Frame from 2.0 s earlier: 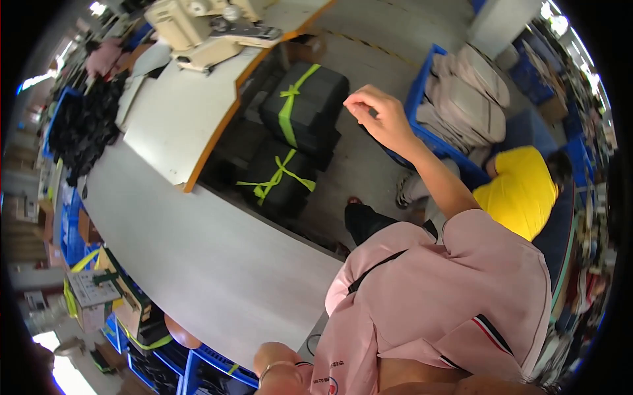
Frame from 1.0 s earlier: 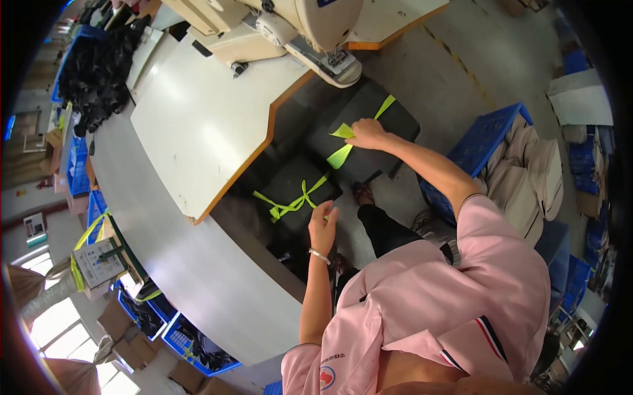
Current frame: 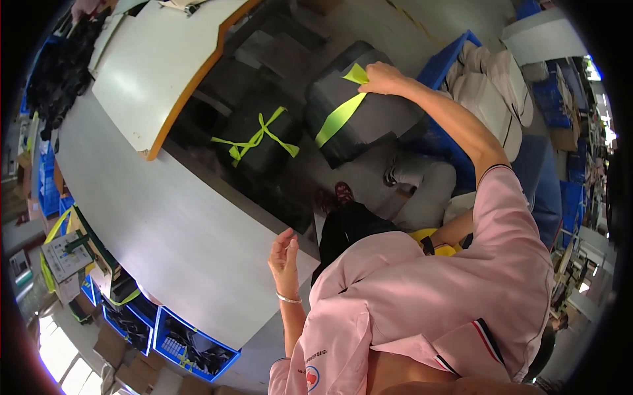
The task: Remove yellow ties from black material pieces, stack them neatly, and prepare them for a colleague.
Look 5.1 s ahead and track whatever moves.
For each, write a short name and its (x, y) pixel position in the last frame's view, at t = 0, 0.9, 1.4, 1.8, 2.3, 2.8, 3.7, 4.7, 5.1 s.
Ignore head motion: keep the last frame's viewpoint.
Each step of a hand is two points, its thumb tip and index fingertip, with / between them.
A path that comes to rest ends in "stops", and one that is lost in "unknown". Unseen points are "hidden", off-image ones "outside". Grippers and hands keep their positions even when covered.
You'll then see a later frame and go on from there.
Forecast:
bundle of black material pieces: (361, 107) (379, 238) (364, 262) (349, 298) (343, 329) (340, 336) (365, 335) (371, 342) (371, 342)
neon yellow fabric tie: (356, 89) (377, 226) (353, 261) (351, 297) (345, 321) (347, 341) (369, 334) (359, 323) (364, 319)
left hand: (295, 241)/(291, 231) (357, 236)/(340, 217) (341, 267)/(328, 248) (343, 293)/(329, 266) (337, 320)/(329, 299) (341, 337)/(334, 314) (355, 336)/(354, 317) (373, 346)/(375, 342) (351, 328)/(354, 315)
right hand: (362, 91)/(376, 83) (377, 237)/(394, 232) (350, 275)/(366, 269) (347, 305)/(362, 305) (341, 330)/(351, 330) (344, 345)/(352, 346) (366, 339)/(363, 340) (367, 335)/(364, 334) (379, 341)/(370, 343)

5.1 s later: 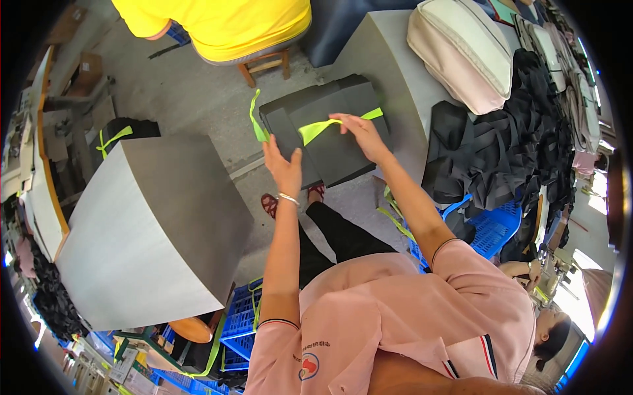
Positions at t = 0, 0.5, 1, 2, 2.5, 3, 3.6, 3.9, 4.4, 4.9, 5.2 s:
stack of black material pieces: hidden hidden hidden (318, 140) (310, 144) (307, 145) (265, 180) (179, 238) (138, 319) (158, 286) (161, 288)
neon yellow fabric tie: (313, 130) (249, 129) stops
left hand: (294, 152)/(266, 136) (283, 147)/(273, 143) (269, 148)/(279, 146) (283, 148)/(292, 153) (276, 151)/(289, 156) (270, 162)/(290, 156) unknown
right hand: (345, 120)/(345, 136) (342, 144)/(351, 132) (352, 136)/(353, 130) (322, 148)/(331, 120) (330, 141)/(332, 117) (338, 140)/(336, 127) (289, 220)/(284, 195) (213, 308)/(194, 296) (116, 324)/(104, 311) (132, 270)/(141, 255) (135, 280)/(138, 261)

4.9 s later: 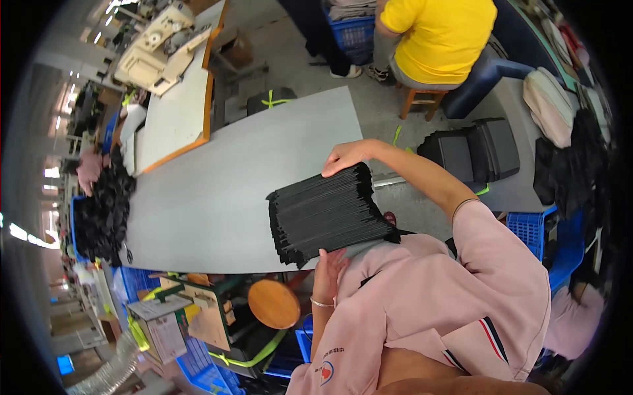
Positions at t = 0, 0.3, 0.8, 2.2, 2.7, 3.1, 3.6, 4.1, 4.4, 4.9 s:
stack of black material pieces: (326, 214) (325, 218) (324, 229) (322, 224) stops
left hand: (321, 249)/(340, 245) (327, 252)/(340, 253) (246, 246)/(261, 239) (269, 191)/(284, 190) (270, 191)/(283, 191) (275, 193)/(276, 185) (322, 192)/(316, 179) stops
right hand: (327, 176)/(329, 176) (325, 186)/(323, 180) (325, 196)/(323, 189) (351, 163)/(342, 175) stops

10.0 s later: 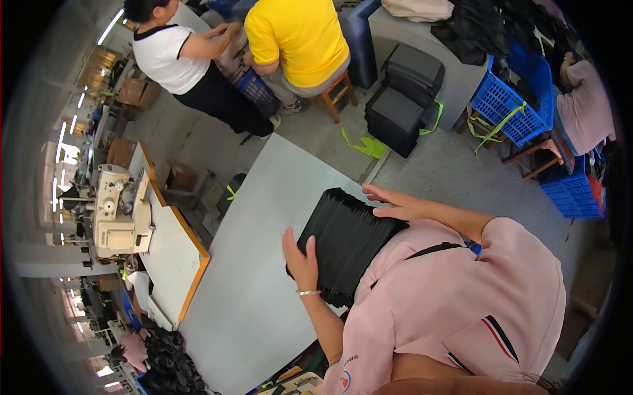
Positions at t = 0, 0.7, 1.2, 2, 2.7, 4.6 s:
left hand: (311, 239)/(289, 231) (277, 267)/(286, 248) (282, 270)/(282, 258) outside (310, 229)/(293, 220) (318, 221)/(308, 218)
right hand: (375, 213)/(364, 185) (360, 188)/(353, 170) (318, 206)/(313, 207) (324, 209)/(320, 210) stops

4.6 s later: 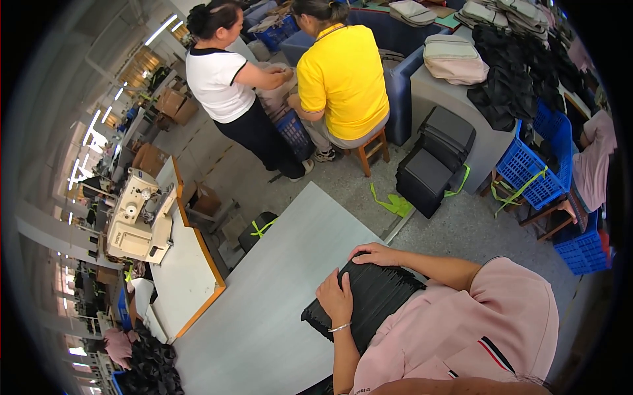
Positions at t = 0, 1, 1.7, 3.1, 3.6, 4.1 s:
right hand: (354, 261)/(349, 261) (380, 256)/(372, 242) (392, 287)/(385, 260) (392, 286)/(389, 261) stops

